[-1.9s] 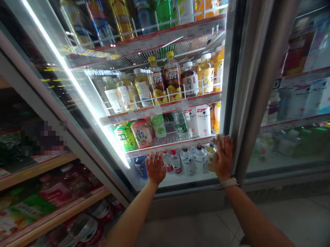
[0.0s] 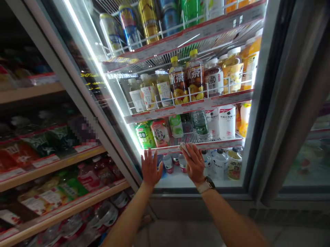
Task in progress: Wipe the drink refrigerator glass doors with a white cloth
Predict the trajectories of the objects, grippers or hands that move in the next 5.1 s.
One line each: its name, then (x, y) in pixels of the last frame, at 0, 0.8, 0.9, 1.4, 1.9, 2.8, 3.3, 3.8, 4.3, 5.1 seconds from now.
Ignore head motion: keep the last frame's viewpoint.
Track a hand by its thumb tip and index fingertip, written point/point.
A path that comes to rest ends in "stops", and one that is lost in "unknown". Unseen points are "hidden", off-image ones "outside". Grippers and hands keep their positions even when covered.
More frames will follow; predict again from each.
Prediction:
white cloth: (185, 148) (140, 123) (133, 119) (147, 158) (138, 149) (137, 144) (146, 151) (148, 148) (157, 115) (162, 132)
left hand: (160, 162)/(155, 153) (157, 163)/(149, 150) (153, 160)/(141, 148) (153, 168)/(138, 154) (157, 168)/(139, 153) (154, 167)/(138, 153) (154, 167)/(137, 153) (158, 163)/(136, 153) (172, 161)/(153, 147) (171, 163)/(155, 148)
right hand: (189, 159)/(183, 149) (153, 134)/(135, 128) (147, 130)/(127, 122) (153, 163)/(142, 163) (148, 156)/(134, 154) (147, 151)/(132, 149) (153, 158)/(141, 158) (156, 156)/(145, 154) (172, 124)/(152, 119) (172, 140)/(156, 138)

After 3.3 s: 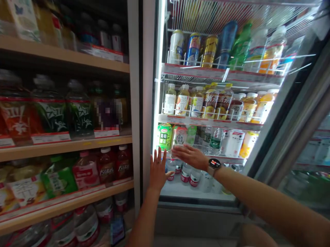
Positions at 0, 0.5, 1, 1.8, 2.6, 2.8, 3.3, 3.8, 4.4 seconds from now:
white cloth: (176, 150) (179, 148) (204, 120) (199, 136) (209, 140) (226, 129) (216, 155) (217, 152) (232, 163)
left hand: (171, 168)/(165, 151) (178, 165)/(166, 150) (189, 165)/(180, 148) (188, 168)/(180, 150) (189, 169)/(181, 152) (193, 170)/(186, 155) (191, 168)/(186, 154) (195, 169)/(189, 154) (220, 157)/(227, 147)
right hand: (182, 158)/(171, 156) (186, 157)/(176, 153) (212, 131)/(204, 122) (205, 145)/(195, 139) (216, 147)/(206, 144) (235, 137)/(223, 131) (221, 161)/(212, 159) (222, 158)/(213, 154) (235, 170)/(232, 162)

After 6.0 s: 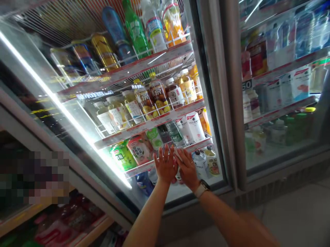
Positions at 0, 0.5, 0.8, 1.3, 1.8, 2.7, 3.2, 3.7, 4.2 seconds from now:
white cloth: (178, 153) (197, 148) (178, 159) (212, 140) (178, 151) (178, 156) (219, 142) (177, 151) (218, 141)
right hand: (181, 163)/(175, 154) (195, 160)/(195, 149) (179, 172)/(174, 162) (210, 154)/(211, 141) (180, 162)/(175, 152) (176, 168)/(174, 159) (217, 155)/(217, 142) (177, 164)/(174, 154) (216, 154)/(218, 141)

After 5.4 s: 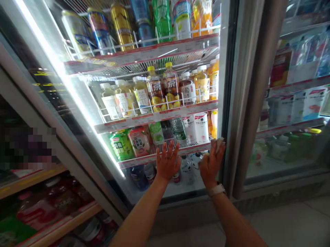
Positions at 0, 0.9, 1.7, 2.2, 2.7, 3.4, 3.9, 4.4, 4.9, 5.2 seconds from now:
white cloth: (218, 143) (206, 143) (146, 161) (205, 143) (160, 152) (186, 147) (204, 148) (197, 153) (178, 135) (165, 166)
left hand: (179, 157)/(178, 145) (163, 162)/(161, 153) (142, 162)/(134, 152) (143, 162)/(134, 152) (143, 164)/(134, 154) (141, 163)/(134, 153) (142, 162)/(134, 152) (146, 162)/(134, 152) (146, 164)/(135, 153) (146, 166)/(136, 154)
right hand: (206, 155)/(216, 143) (202, 155)/(205, 144) (150, 173)/(141, 165) (198, 157)/(204, 144) (156, 166)/(155, 153) (186, 159)/(183, 150) (205, 160)/(204, 149) (197, 167)/(195, 156) (186, 148)/(174, 137) (175, 168)/(162, 174)

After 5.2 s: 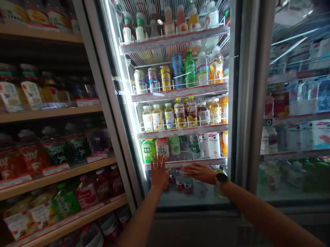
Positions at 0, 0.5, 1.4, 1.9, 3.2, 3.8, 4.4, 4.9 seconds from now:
white cloth: (186, 169) (166, 142) (154, 148) (152, 130) (184, 149) (188, 163) (190, 147) (209, 121)
left hand: (170, 168)/(164, 157) (165, 167)/(160, 156) (154, 152)/(145, 140) (153, 152)/(145, 140) (179, 151)/(176, 140) stops
right hand: (193, 172)/(183, 175) (175, 148)/(163, 145) (160, 156)/(150, 153) (162, 138)/(148, 133) (192, 154)/(183, 153) (197, 167)/(187, 167) (199, 155)/(189, 151) (213, 132)/(206, 124)

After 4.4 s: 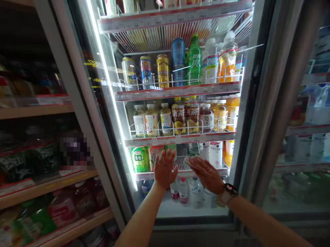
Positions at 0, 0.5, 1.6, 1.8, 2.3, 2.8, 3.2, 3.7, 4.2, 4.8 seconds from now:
white cloth: (190, 161) (216, 131) (217, 157) (212, 177) (178, 136) (158, 175) (133, 139) (144, 177) (138, 150) (146, 133)
left hand: (176, 165)/(174, 153) (175, 164)/(174, 153) (175, 164)/(175, 153) (176, 163)/(175, 153) (172, 169)/(173, 155) (136, 163)/(127, 152) (135, 164)/(128, 153) stops
right hand: (200, 170)/(188, 166) (220, 145)/(213, 136) (221, 170)/(217, 163) (222, 186)/(211, 181) (187, 150)/(175, 141) (166, 185)/(155, 182) (145, 150)/(129, 145) (151, 185)/(140, 183) (148, 161)/(133, 156) (157, 145)/(141, 139)

